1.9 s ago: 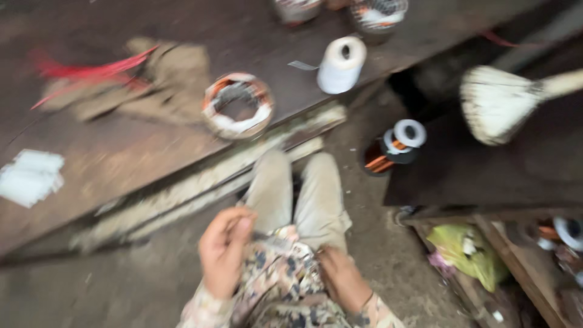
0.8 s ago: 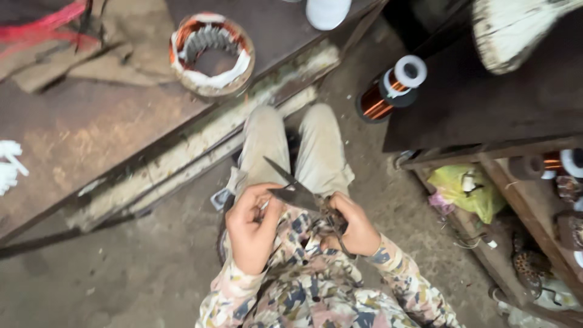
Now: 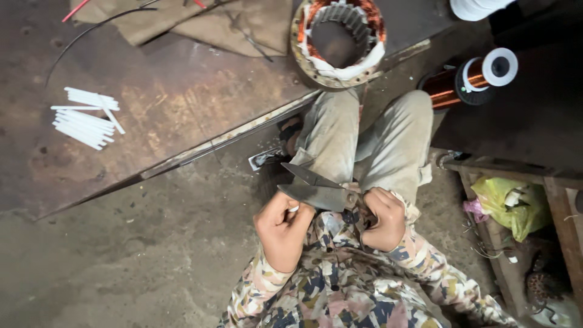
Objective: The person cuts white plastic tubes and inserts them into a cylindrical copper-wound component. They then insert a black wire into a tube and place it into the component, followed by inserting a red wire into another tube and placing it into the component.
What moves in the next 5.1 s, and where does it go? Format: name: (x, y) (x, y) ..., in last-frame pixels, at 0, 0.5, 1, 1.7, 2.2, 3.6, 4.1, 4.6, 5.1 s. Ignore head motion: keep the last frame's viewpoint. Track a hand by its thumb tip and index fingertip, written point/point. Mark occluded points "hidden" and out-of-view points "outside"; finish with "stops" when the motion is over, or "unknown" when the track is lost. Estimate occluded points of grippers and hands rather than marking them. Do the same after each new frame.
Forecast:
large metal scissors: (342, 196) (345, 217) (367, 217) (374, 226) (375, 193) (348, 207) stops
black lead wire: (295, 209) hidden hidden hidden (357, 225) (389, 218) (367, 187) (357, 136) (345, 127)
white plastic tube: (292, 210) hidden hidden hidden hidden hidden hidden hidden (362, 134)
left hand: (309, 204)/(306, 201) (325, 215)/(325, 207) (347, 226)/(356, 213) (352, 219)/(368, 213) (346, 229)/(359, 229) (378, 227)/(385, 219) (361, 201)/(362, 191) (327, 139)/(310, 123) (329, 142)/(327, 136)
right hand: (363, 223)/(372, 210) (342, 235)/(363, 219) (374, 242)/(394, 234) (377, 236)/(396, 226) (391, 218)/(399, 211) (393, 226)/(397, 220) (370, 190)/(366, 189) (358, 142)/(359, 138) (340, 129)/(340, 124)

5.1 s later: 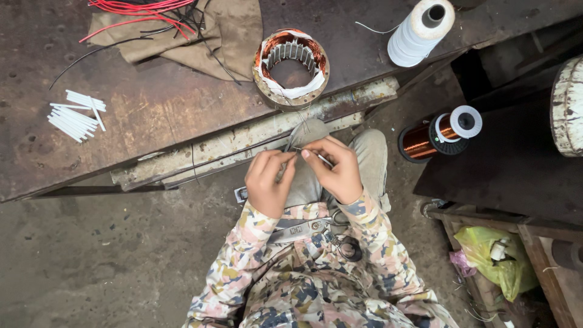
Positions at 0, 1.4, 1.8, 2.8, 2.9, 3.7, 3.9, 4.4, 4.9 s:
black lead wire: (308, 151) (303, 146) (302, 148) (327, 171) (324, 172) stops
left hand: (294, 161)/(290, 154) (297, 157)/(297, 152) (291, 143)/(289, 137) (295, 150)/(294, 143) (291, 138)/(288, 132) (302, 163)/(301, 155) (289, 139)/(288, 133) (289, 140)/(287, 135) (292, 144)/(289, 138)

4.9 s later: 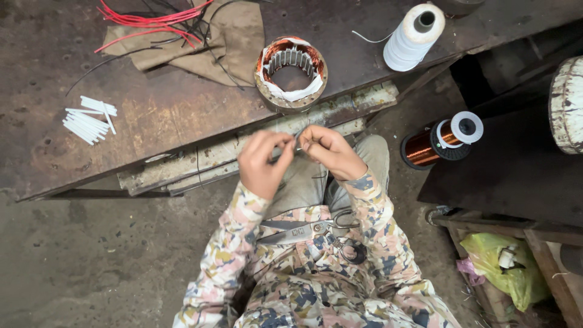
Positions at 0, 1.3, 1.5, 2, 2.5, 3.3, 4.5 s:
large metal scissors: (314, 229) (314, 229) (314, 229) (314, 229) (314, 229) (314, 229) (368, 237)
black lead wire: (322, 175) (321, 176) (322, 176) (322, 175) (321, 177) (317, 161) (317, 157)
left hand: (292, 146)/(289, 140) (297, 152)/(293, 147) (297, 155)/(295, 150) (302, 162)/(300, 156) (302, 159)/(295, 146) (286, 154)/(289, 152) (286, 153)/(285, 145)
right hand: (308, 148)/(304, 149) (307, 147)/(304, 148) (308, 148)/(304, 149) (309, 148)/(304, 149) (308, 148)/(305, 149) (332, 183)/(335, 168) (367, 255)/(375, 249)

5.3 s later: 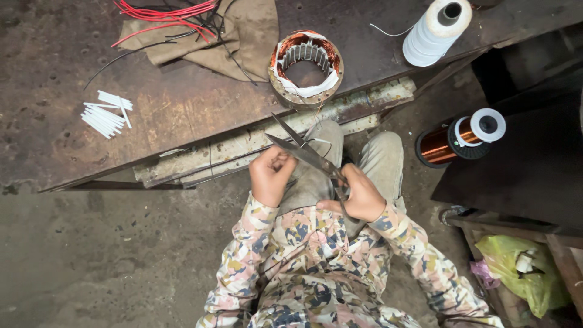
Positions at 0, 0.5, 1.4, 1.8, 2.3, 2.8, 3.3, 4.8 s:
large metal scissors: (323, 166) (338, 200) (320, 236) stops
black lead wire: (328, 149) (331, 158) (335, 174) (345, 199) (335, 198) (335, 198) (341, 183) (321, 176)
white plastic tube: (322, 141) (330, 148) (340, 184) (335, 166) (330, 154) (330, 153) (334, 154) (319, 148)
left hand: (293, 158)/(294, 153) (252, 152)/(254, 144) (312, 144)/(323, 147) (322, 144)/(328, 143) (323, 144)/(328, 144) (323, 144)/(328, 144) (318, 140)/(326, 141) (235, 71)/(241, 67)
right hand: (324, 206)/(344, 186) (356, 220)/(365, 214) (338, 167)/(334, 167) (335, 169)/(335, 163) (328, 157)/(334, 153) (330, 156)/(334, 151) (342, 165)/(341, 162) (353, 246)/(354, 238)

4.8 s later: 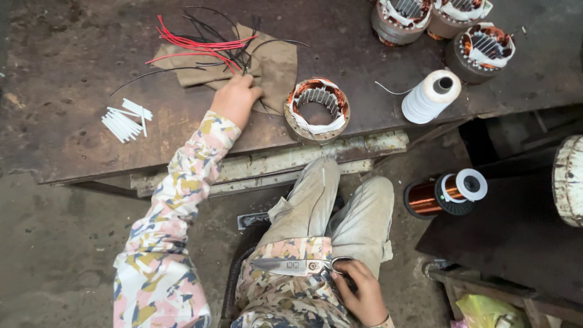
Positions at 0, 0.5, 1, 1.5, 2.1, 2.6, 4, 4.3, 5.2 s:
black lead wire: (248, 73) (285, 212) (304, 200) (298, 203) (311, 208) (320, 211) hidden hidden hidden
white plastic tube: hidden hidden hidden (187, 125) (270, 168) (314, 196) hidden outside outside
left hand: (252, 97)/(258, 95) (267, 198)/(269, 195) (143, 120)/(135, 117) (183, 135)/(184, 131) (267, 174)/(261, 152) (316, 214)/(316, 185) (375, 252)/(390, 244) (378, 254)/(393, 245) (380, 253)/(392, 241)
right hand: (336, 275)/(338, 268) (317, 232)/(325, 212) (310, 217)/(305, 214) (305, 220)/(303, 214) (315, 226)/(318, 219) (330, 217)/(326, 211) outside outside outside

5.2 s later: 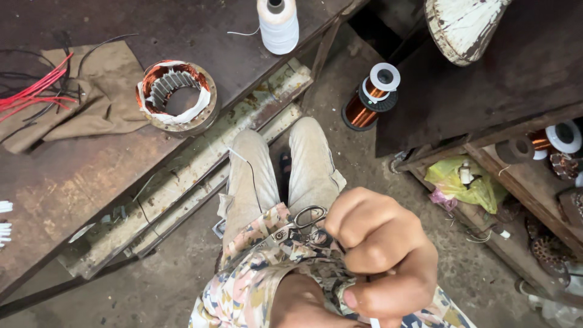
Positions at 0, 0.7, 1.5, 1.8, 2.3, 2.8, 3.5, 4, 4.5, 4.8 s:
black lead wire: hidden hidden (291, 188) (275, 210) (262, 222) (263, 214) (308, 184) (280, 188) (302, 184) (296, 189)
white plastic tube: (374, 323) (334, 214) hidden hidden hidden hidden hidden hidden hidden hidden
left hand: (305, 195)/(306, 178) (314, 215)/(310, 201) (282, 194)/(280, 185) (267, 217)/(262, 212) (246, 234)/(243, 230) (250, 221)/(248, 217) (258, 205)/(256, 201) (211, 166)/(204, 160) (172, 177)/(166, 172) (201, 183)/(197, 181)
right hand: (386, 326)/(357, 294) (341, 217)/(328, 208) (294, 187)/(284, 188) (286, 211)/(280, 215) (278, 222)/(274, 222) (274, 215)/(273, 212) (267, 205)/(265, 203) (282, 191)/(280, 192) (300, 187)/(297, 188) (297, 192)/(295, 192)

